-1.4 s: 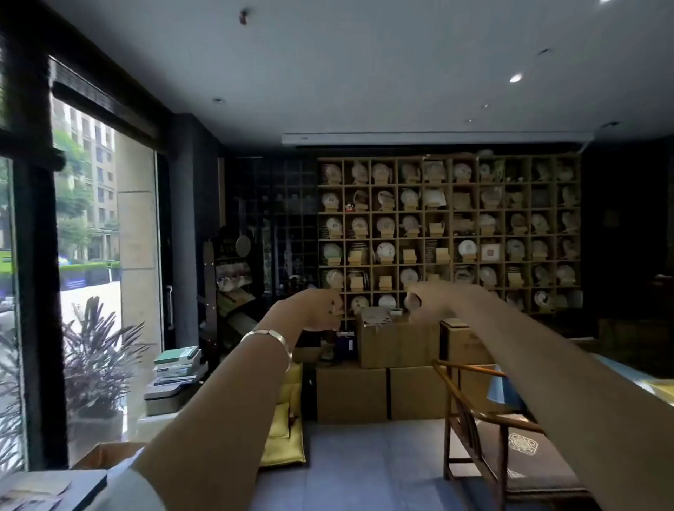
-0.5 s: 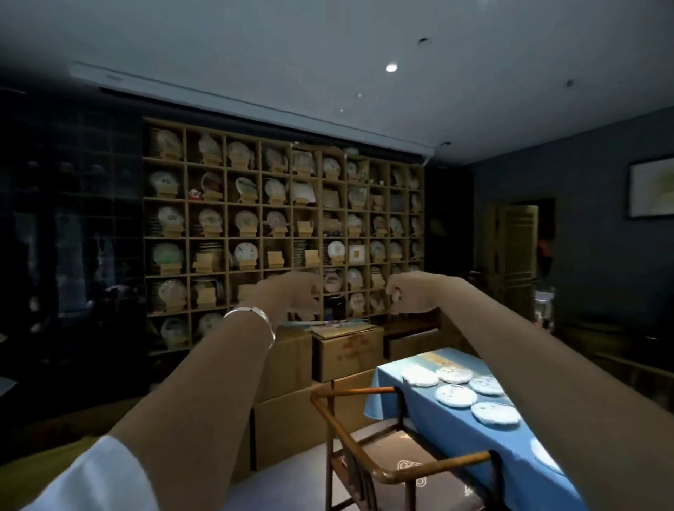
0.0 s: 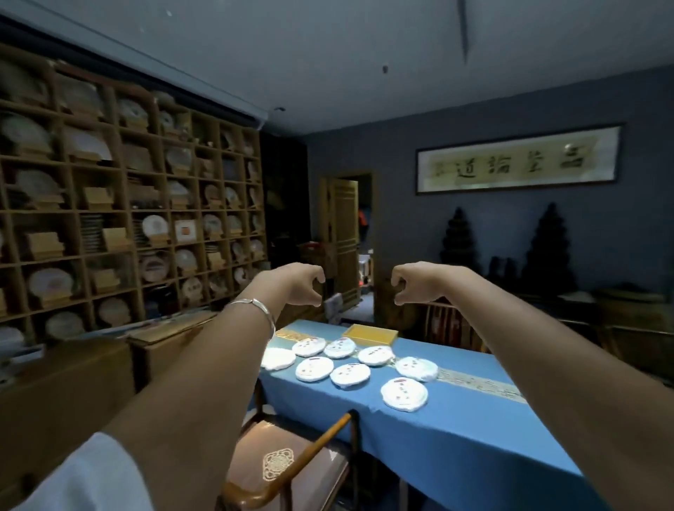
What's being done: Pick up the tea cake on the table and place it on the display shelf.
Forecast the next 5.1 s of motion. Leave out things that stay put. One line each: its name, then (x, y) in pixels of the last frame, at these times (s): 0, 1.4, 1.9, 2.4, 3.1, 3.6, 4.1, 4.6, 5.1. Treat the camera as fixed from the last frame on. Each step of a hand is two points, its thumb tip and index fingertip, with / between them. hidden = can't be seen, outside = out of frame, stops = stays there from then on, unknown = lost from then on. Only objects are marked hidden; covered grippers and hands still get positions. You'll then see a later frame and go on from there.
white tea cake with red label and yellow-stained edge: (404, 394) (404, 394) (404, 394) (404, 394) (405, 391) (407, 374) (401, 350) (387, 331) (379, 321)
left hand: (320, 301)/(324, 280) (391, 269)/(394, 262) (386, 330)/(389, 326) (388, 375)/(387, 375) (397, 382)/(389, 379) (396, 368)/(391, 365) (384, 333)/(379, 329) (374, 323)/(372, 321) (371, 319)/(363, 312)
right hand: (394, 298)/(392, 284) (422, 271)/(425, 264) (415, 336)/(419, 331) (419, 387)/(428, 390) (416, 391)/(424, 394) (416, 368)/(427, 369) (410, 347)/(417, 345) (397, 328)/(403, 326) (386, 315)/(397, 318)

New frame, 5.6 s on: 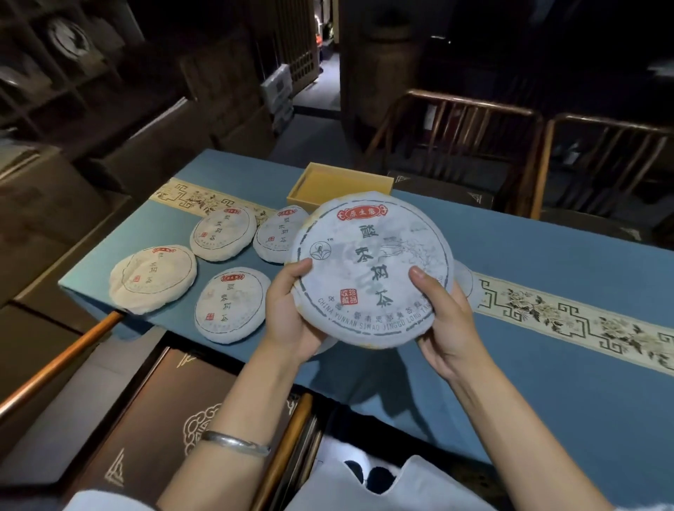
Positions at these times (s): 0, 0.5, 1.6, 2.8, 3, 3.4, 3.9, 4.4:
white tea cake with red label and yellow-stained edge: (373, 270) (330, 251) hidden hidden hidden hidden hidden hidden
left hand: (317, 261)/(344, 246) (297, 264)/(253, 240) unknown
right hand: (406, 271)/(402, 250) (359, 254)/(362, 229) unknown

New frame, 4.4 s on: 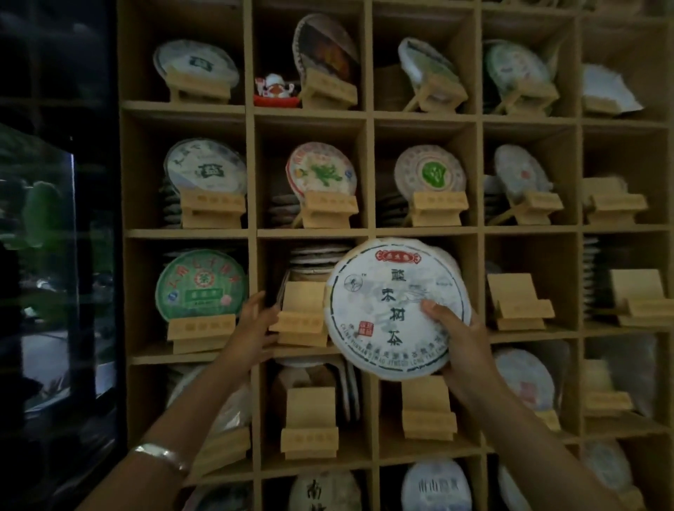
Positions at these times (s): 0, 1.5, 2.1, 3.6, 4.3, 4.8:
white tea cake with red label and yellow-stained edge: (398, 309) (409, 306) (383, 279) (360, 313) (352, 319) (337, 316)
wooden tea cake stand: (301, 315) (305, 315) (325, 331) (351, 376) (344, 385) (332, 383)
left hand: (279, 302)/(268, 291) (306, 323)/(282, 305) (327, 342)/(309, 307) (353, 373)/(334, 332) (345, 384)/(330, 345) (334, 383)/(318, 343)
right hand: (423, 305)/(427, 284) (427, 304)/(434, 283) (402, 282)/(404, 263) (388, 286)/(392, 289) (373, 318)/(379, 296) (362, 313)/(367, 290)

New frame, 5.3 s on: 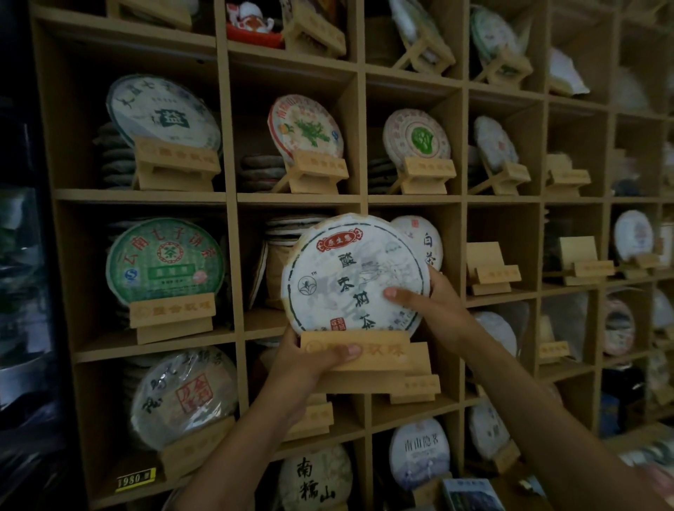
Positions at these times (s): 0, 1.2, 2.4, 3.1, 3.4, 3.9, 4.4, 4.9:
white tea cake with red label and yellow-stained edge: (356, 283) (303, 254) (293, 259) (291, 257) (292, 258) (299, 256) (299, 256) hidden
wooden tea cake stand: (355, 357) (304, 309) (294, 307) (289, 306) (293, 304) (293, 304) (293, 304) hidden
left hand: (364, 357)/(330, 316) (306, 299)/(274, 271) (292, 298)/(261, 271) (280, 312)/(254, 287) (269, 327)/(254, 311) (302, 332)/(304, 327) (531, 376)/(533, 379) unknown
right hand: (385, 291)/(387, 259) (330, 248)/(332, 241) (314, 257)/(324, 254) (310, 256)/(325, 254) (312, 256)/(326, 256) (356, 290)/(366, 289) (660, 408)/(665, 389) unknown

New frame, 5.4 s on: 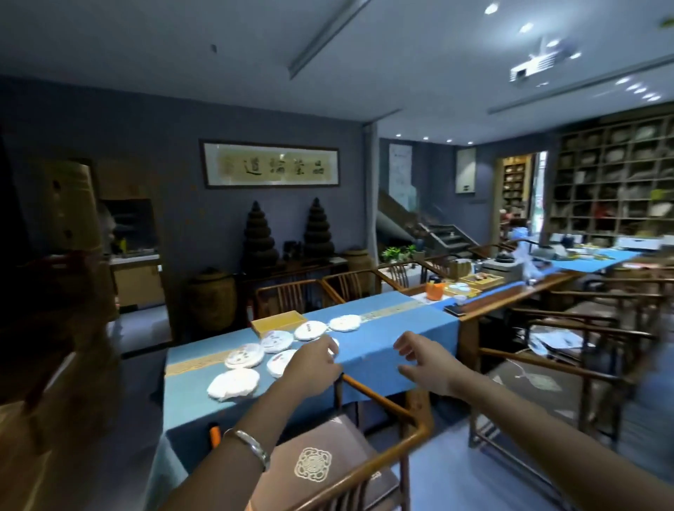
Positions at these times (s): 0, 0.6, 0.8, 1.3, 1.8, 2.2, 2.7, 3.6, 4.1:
left hand: (339, 363)/(337, 353) (441, 323)/(442, 318) (436, 304)/(437, 300) (422, 291)/(419, 287) (392, 291)/(388, 290) (364, 294)/(360, 293) (342, 303)/(337, 303) (340, 319)/(329, 322) (341, 313)/(332, 313)
right hand: (396, 363)/(395, 347) (488, 331)/(488, 323) (478, 309)/(479, 302) (450, 289)/(449, 283) (416, 287)/(413, 282) (387, 288)/(384, 286) (367, 295)/(364, 294) (349, 315)/(350, 319) (348, 311)/(348, 310)

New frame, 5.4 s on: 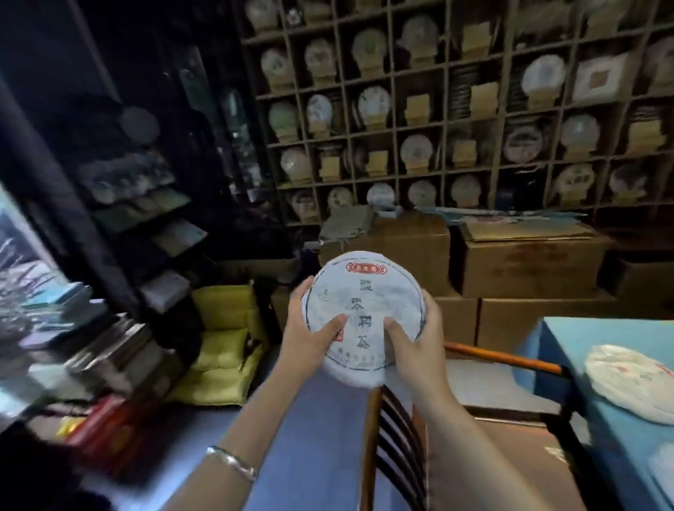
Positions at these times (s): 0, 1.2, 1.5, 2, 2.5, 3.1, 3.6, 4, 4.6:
white tea cake with red label: (364, 318) (232, 208) (233, 195) (237, 178) (264, 166) (301, 162) (320, 152) (325, 151) (331, 148)
left hand: (350, 317)/(315, 279) (220, 207)/(202, 190) (223, 196)/(209, 180) (229, 179)/(220, 161) (260, 166)/(250, 153) (294, 161)/(295, 150) (305, 160)/(306, 158) (319, 169)/(313, 162) (322, 174)/(320, 168)
right hand: (387, 318)/(416, 287) (245, 203)/(263, 187) (243, 191)/(258, 176) (245, 174)/(256, 164) (273, 167)/(285, 155) (305, 161)/(313, 149) (323, 152)/(333, 141) (328, 152)/(338, 142) (332, 148)/(344, 139)

